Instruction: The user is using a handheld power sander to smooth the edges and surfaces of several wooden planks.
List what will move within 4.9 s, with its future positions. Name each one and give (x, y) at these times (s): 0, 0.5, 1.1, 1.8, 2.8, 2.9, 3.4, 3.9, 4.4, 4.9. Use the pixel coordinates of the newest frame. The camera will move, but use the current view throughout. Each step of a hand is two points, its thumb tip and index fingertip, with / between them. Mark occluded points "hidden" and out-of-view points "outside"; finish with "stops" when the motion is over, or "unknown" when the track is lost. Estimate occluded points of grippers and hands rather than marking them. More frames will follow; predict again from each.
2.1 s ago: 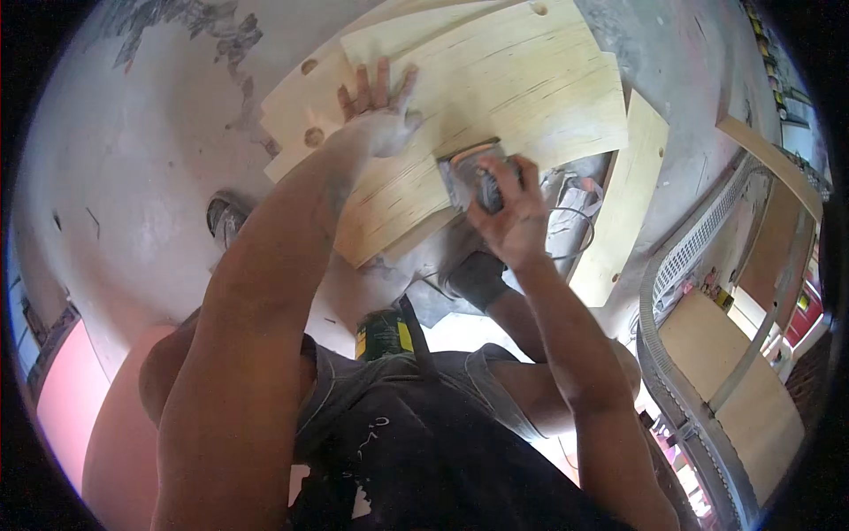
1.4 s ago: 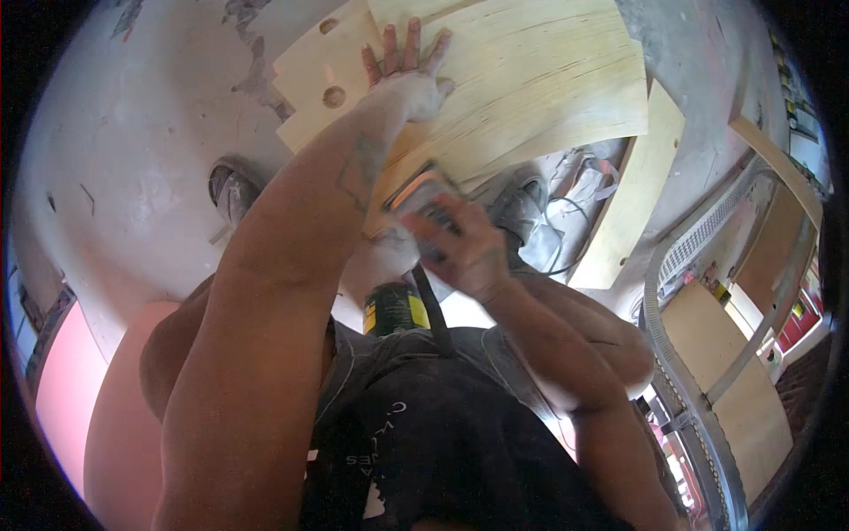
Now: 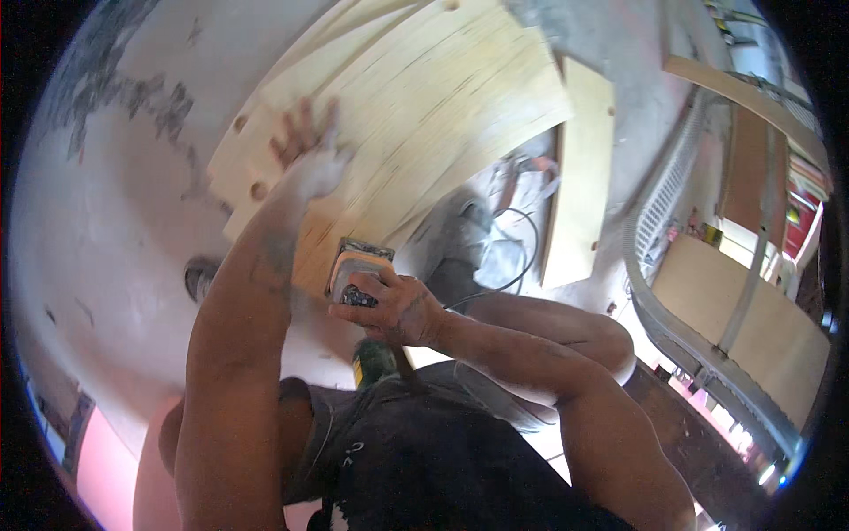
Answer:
grey and orange power sander: (361, 273) (483, 120) (545, 46) (541, 33) (504, 89) (518, 78) (461, 168) (558, 252) (554, 297) (622, 293)
light wooden plank with hinge holes: (398, 126) (408, 122) (413, 112) (412, 111) (394, 114) (407, 115) (404, 115) (391, 104) (393, 102) (326, 94)
left hand: (350, 148)/(330, 102) (351, 186)/(320, 105) (351, 191)/(318, 109) (351, 194)/(315, 115) (359, 192)/(324, 112) (362, 190)/(326, 112) (355, 186)/(317, 107) (363, 237)/(358, 167) (337, 235)/(340, 182) (192, 207)/(187, 204)
right hand: (371, 325)/(335, 311) (484, 136)/(491, 92) (550, 46)/(562, 21) (543, 25)/outside (512, 100)/(522, 63) (524, 85)/(536, 52) (462, 199)/(460, 158) (554, 269)/(579, 250) (552, 310)/(575, 295) (619, 305)/(647, 294)

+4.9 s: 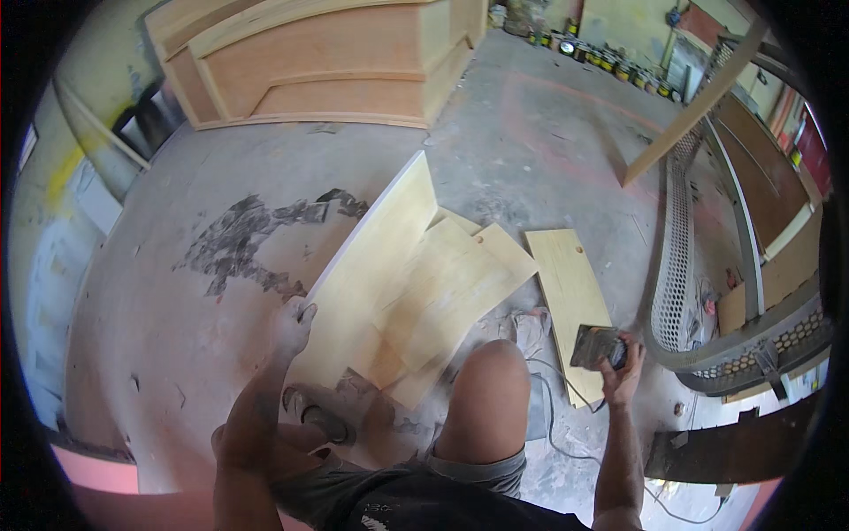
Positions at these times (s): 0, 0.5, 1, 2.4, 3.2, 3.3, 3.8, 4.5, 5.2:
grey and orange power sander: (598, 348) (545, 258) (397, 341) (385, 307) (373, 396) (406, 376) (486, 306) (547, 281) (550, 278)
light wooden plank with hinge holes: (369, 272) (425, 324) (423, 339) (420, 336) (413, 335) (428, 325) (415, 316) (389, 302) (394, 304)
left hand: (312, 306)/(309, 310) (367, 353)/(366, 364) (366, 385)/(375, 394) (358, 394)/(377, 412) (343, 390)/(371, 397) (362, 371)/(377, 380) (368, 354)/(357, 364) (290, 362)/(270, 359) (329, 337)/(316, 328)
right hand: (602, 358)/(622, 336) (557, 272)/(562, 235) (406, 348)/(390, 321) (392, 308)/(383, 283) (387, 402)/(368, 380) (414, 385)/(398, 360) (496, 318)/(505, 285) (558, 291)/(585, 270) (562, 288)/(587, 267)

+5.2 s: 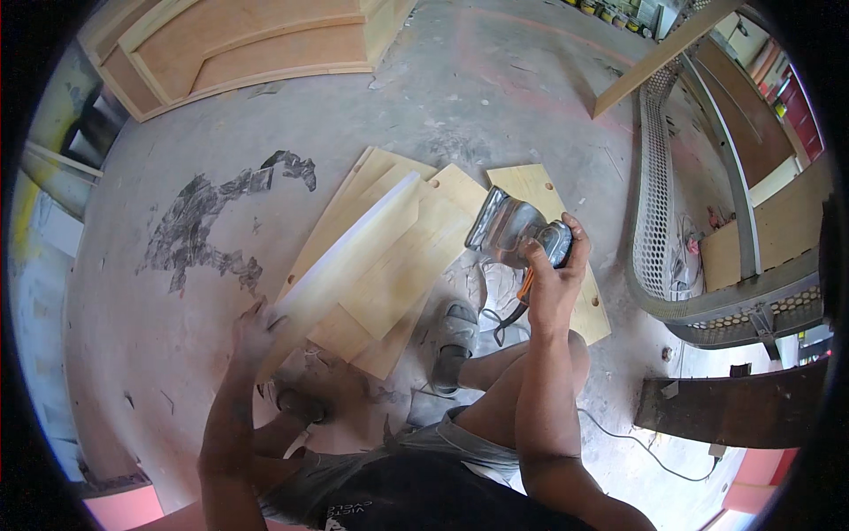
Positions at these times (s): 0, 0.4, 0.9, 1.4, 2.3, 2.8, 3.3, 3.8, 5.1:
grey and orange power sander: (517, 232) (532, 235) (544, 229) (522, 226) (497, 225) (502, 221) (499, 222) (499, 221) (493, 230)
light wooden plank with hinge holes: (348, 272) (370, 300) (341, 242) (221, 145) (229, 241) (258, 190) (263, 199) (302, 202) (320, 162)
left hand: (284, 320)/(270, 313) (360, 315)/(357, 296) (303, 273)/(297, 262) (239, 196)/(227, 187) (327, 234)/(171, 190) (290, 96)/(244, 57) (265, 116)/(204, 95) (367, 61)/(315, 44) (361, 8)/(365, 18)
right hand: (533, 244)/(562, 217) (549, 250)/(579, 226) (560, 243)/(591, 223) (540, 241)/(567, 217) (528, 240)/(553, 209) (525, 237)/(551, 207) (522, 236)/(548, 206) (515, 238)/(544, 208) (504, 245)/(534, 210)

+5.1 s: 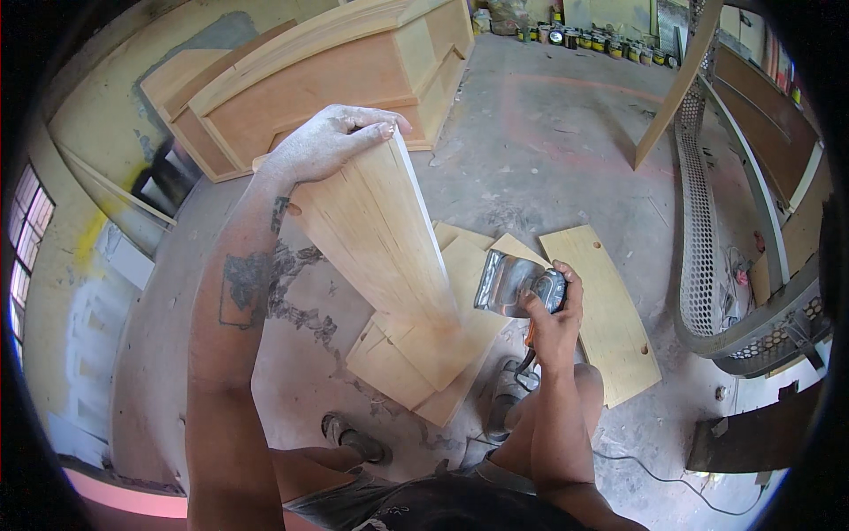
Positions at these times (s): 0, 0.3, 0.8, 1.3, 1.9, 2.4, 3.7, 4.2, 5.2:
grey and orange power sander: (519, 287) (517, 287) (519, 287) (508, 270) (436, 211) (442, 194) (511, 227) (509, 231) (354, 141)
light wooden plank with hinge holes: (378, 239) (372, 247) (378, 242) (367, 248) (347, 258) (351, 256) (345, 264) (290, 275) (346, 268)
left hand: (392, 132)/(399, 134) (413, 130)/(399, 151) (392, 83)/(407, 138) (341, 127)/(332, 156) (337, 140)/(341, 161) (339, 140)/(341, 163) (331, 170)/(320, 164) (225, 255)/(222, 248) (329, 251)/(324, 234)
right hand: (528, 299)/(553, 267) (529, 299)/(553, 268) (529, 299)/(555, 268) (521, 294)/(548, 254) (471, 250)/(495, 187) (474, 236)/(497, 172) (537, 252)/(565, 214) (538, 253)/(564, 209) (358, 132)/(378, 75)

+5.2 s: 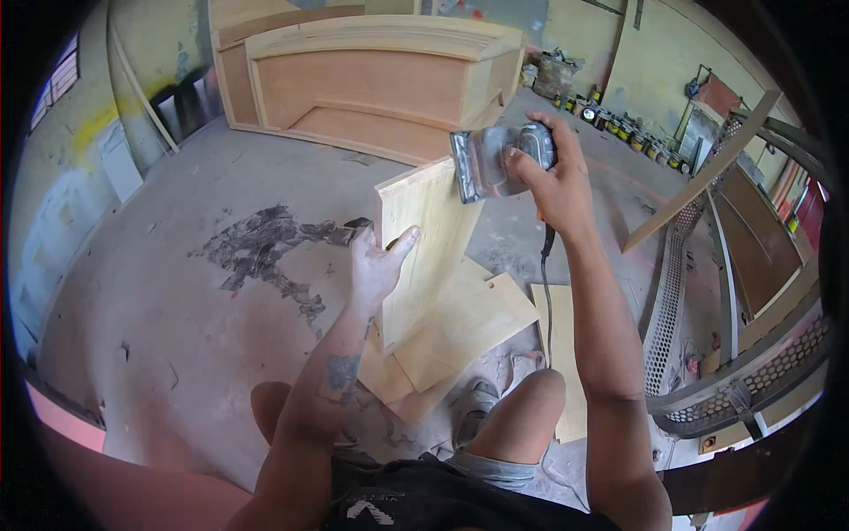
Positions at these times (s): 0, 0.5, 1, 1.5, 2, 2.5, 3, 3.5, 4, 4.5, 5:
grey and orange power sander: (500, 159) (404, 167) (413, 171) (512, 153) (505, 148) (407, 185) (542, 157) (544, 143) (482, 151) (459, 155) (486, 145)
light wooden plank with hinge holes: (424, 252) (411, 268) (419, 268) (429, 243) (430, 246) (418, 290) (434, 234) (441, 241) (438, 255) (443, 250) (436, 248)
left hand: (417, 232)/(412, 216) (403, 230)/(396, 216) (415, 232)/(408, 219) (415, 233)/(409, 220) (416, 238)/(410, 223) (405, 240)/(396, 217) (404, 232)/(395, 218) (409, 244)/(402, 231) (423, 247)/(416, 233) (420, 244)/(412, 230) (419, 243)/(411, 226)
right hand: (515, 157)/(535, 123) (429, 160)/(442, 102) (435, 165)/(447, 106) (527, 147)/(542, 114) (519, 143)/(533, 105) (422, 193)/(439, 128) (553, 154)/(570, 125) (557, 132)/(559, 93) (483, 129)/(473, 84) (444, 132)/(444, 86) (479, 124)/(477, 81)

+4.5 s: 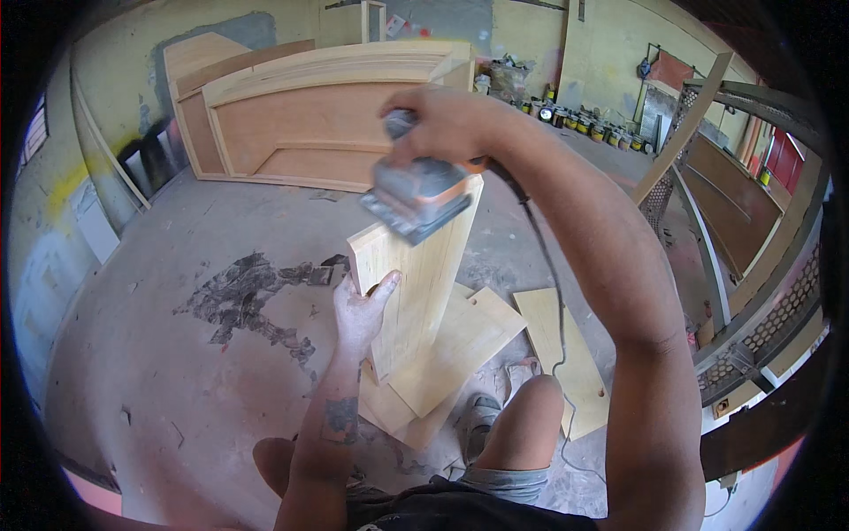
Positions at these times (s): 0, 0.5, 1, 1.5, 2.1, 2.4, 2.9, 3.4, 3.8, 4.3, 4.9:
grey and orange power sander: (417, 186) (443, 171) (420, 191) (549, 247) (549, 479) (539, 515) (558, 515) stops
light wooden plank with hinge holes: (418, 279) (411, 278) (418, 279) (401, 266) (388, 256) (373, 272) (376, 288) (362, 288) stops
left hand: (395, 277)/(385, 264) (394, 276)/(383, 261) (393, 280)/(382, 264) (377, 265)/(367, 253) (350, 244)/(337, 235) (316, 238)/(307, 232) (310, 238)/(301, 231) (264, 252)/(283, 224) (289, 254)/(280, 229) (291, 255)/(278, 232) (300, 247)/(289, 240)
right hand: (398, 167)/(394, 119) (432, 152)/(425, 108) (396, 167)/(394, 123) (556, 238)/(572, 214) (555, 472)/(574, 462) (541, 507)/(562, 500) (557, 515)/(580, 511) (559, 516)/(579, 517) stops

